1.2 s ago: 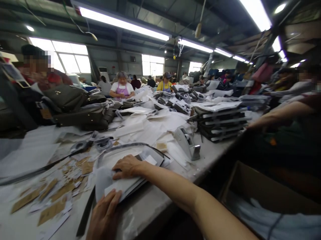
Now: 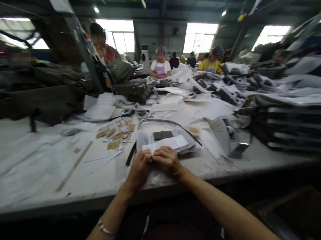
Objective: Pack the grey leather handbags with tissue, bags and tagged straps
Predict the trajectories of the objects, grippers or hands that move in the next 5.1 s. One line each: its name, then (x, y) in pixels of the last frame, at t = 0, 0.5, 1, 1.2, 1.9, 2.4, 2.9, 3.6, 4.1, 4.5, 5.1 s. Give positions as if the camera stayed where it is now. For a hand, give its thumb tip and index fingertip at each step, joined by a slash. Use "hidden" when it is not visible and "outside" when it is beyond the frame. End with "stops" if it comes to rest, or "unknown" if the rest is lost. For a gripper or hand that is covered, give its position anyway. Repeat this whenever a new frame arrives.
left hand: (148, 161)/(152, 158) (151, 157)/(153, 159) (153, 158)/(153, 157) (154, 159)/(155, 156) (150, 157)/(153, 156) (148, 153)/(149, 156) (152, 157)/(152, 151) (157, 163)/(156, 152) (154, 160)/(156, 152) stops
right hand: (155, 159)/(151, 160) (160, 166)/(154, 164) (157, 183)/(154, 183) (158, 179)/(154, 181) (151, 157)/(152, 160) (151, 148)/(152, 150) (153, 147)/(153, 149) (152, 147)/(152, 149) (230, 129)/(229, 130) (235, 133)/(238, 137) (238, 154)/(243, 160)

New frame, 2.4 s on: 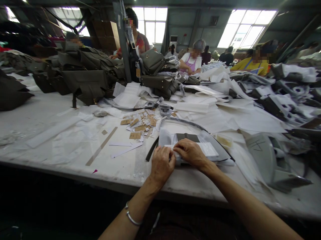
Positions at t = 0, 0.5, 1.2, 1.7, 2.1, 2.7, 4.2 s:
left hand: (172, 153)/(173, 157) (176, 159)/(178, 153) (180, 166)/(180, 155) (177, 163)/(180, 155) (177, 162)/(180, 154) (177, 164)/(181, 155) (174, 165)/(181, 155)
right hand: (175, 148)/(175, 151) (176, 147)/(176, 150) (176, 147)/(175, 149) (291, 156)/(286, 155) (294, 162)/(296, 168) (295, 191)/(300, 201) (174, 142)/(169, 129)

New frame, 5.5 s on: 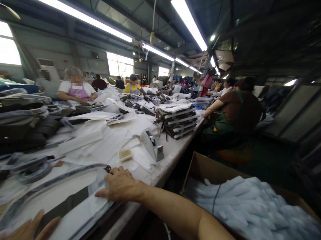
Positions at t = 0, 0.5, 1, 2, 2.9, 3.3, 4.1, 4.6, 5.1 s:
grey handbag wrapped in white foam sheet: (70, 212) (57, 232) outside (79, 235) (77, 224) (64, 232) outside stops
small tray with yellow pad: (125, 154) (125, 154) (125, 154) (121, 159) (114, 160) stops
right hand: (88, 198)/(103, 181) (85, 217)/(90, 194) (66, 226)/(71, 204) (114, 164)/(116, 160) outside outside outside outside outside

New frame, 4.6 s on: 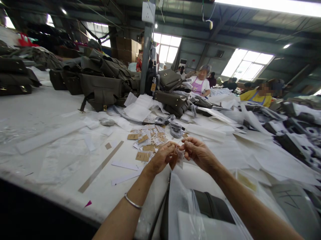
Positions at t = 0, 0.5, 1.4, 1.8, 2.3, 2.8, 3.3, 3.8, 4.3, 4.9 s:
brown hang tag with string: (174, 160) (172, 157) (172, 159) (174, 162) (183, 173) (190, 182) (184, 173) (175, 162) (174, 167) (176, 163)
left hand: (176, 146)/(178, 149) (178, 152)/(177, 147) (183, 159)/(184, 150) (186, 162)/(185, 154) (173, 169)/(173, 173) (175, 166)/(177, 165) (172, 161)/(171, 165) (176, 155)/(172, 159) (175, 159)/(174, 161) (172, 156)/(174, 149)
right hand: (185, 142)/(184, 142) (200, 140)/(194, 138) (190, 158)/(188, 155) (197, 156)/(196, 156) (192, 171)/(186, 167) (180, 167)/(183, 171) (186, 182)/(183, 175) (180, 159)/(179, 162) (174, 164)/(177, 165) (175, 160)/(177, 161)

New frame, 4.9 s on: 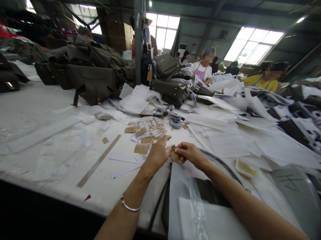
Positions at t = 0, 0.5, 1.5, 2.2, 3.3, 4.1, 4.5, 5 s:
grey handbag wrapped in white foam sheet: (206, 205) (206, 205) (206, 205) (212, 201) (206, 182) (215, 202) (217, 208) (215, 206)
brown hang tag with string: (175, 155) (170, 149) hidden hidden (167, 172) stops
coiled grey strap: (176, 119) (176, 119) (176, 119) (176, 119) (176, 119) (190, 131) (191, 156) (192, 166)
left hand: (171, 148)/(173, 141) (167, 147)/(164, 150) (170, 158)/(172, 152) (182, 169)/(180, 172) (185, 160)/(184, 161) (181, 158)/(181, 160) (181, 160)/(181, 161) (177, 159)/(179, 160)
right hand: (174, 151)/(176, 152) (174, 153)/(172, 149) (178, 156)/(174, 154) (184, 152)/(181, 150) (178, 124)/(176, 119) (196, 140)/(191, 136) (196, 153)/(194, 149) (194, 159)/(189, 158)

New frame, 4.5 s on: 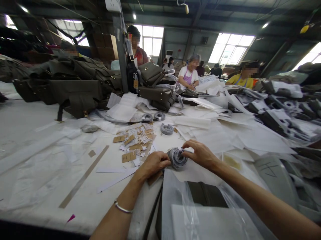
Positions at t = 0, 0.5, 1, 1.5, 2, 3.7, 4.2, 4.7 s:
grey handbag wrapped in white foam sheet: (201, 207) (199, 204) (198, 204) (205, 200) (198, 203) (186, 187) (190, 187) (195, 197)
coiled grey strap: (177, 158) (180, 168) (177, 160) (180, 161) (178, 163) (177, 163) (178, 159) (178, 164)
short white paper strip: (110, 170) (110, 170) (110, 170) (110, 170) (110, 170) hidden (126, 133) (168, 134)
left hand: (169, 163)/(170, 164) (165, 164)/(168, 164) (166, 163)/(168, 161) (175, 152)/(174, 147) (175, 154)/(176, 150) (176, 156)/(177, 155) (179, 156)/(178, 152) (179, 152)/(177, 145)
right hand: (182, 155)/(181, 150) (182, 161)/(178, 160) (179, 155)/(176, 144) (176, 153)/(175, 147) (178, 153)/(177, 150) (109, 180)/(108, 181) (127, 142)/(128, 142) (159, 141)/(157, 132)

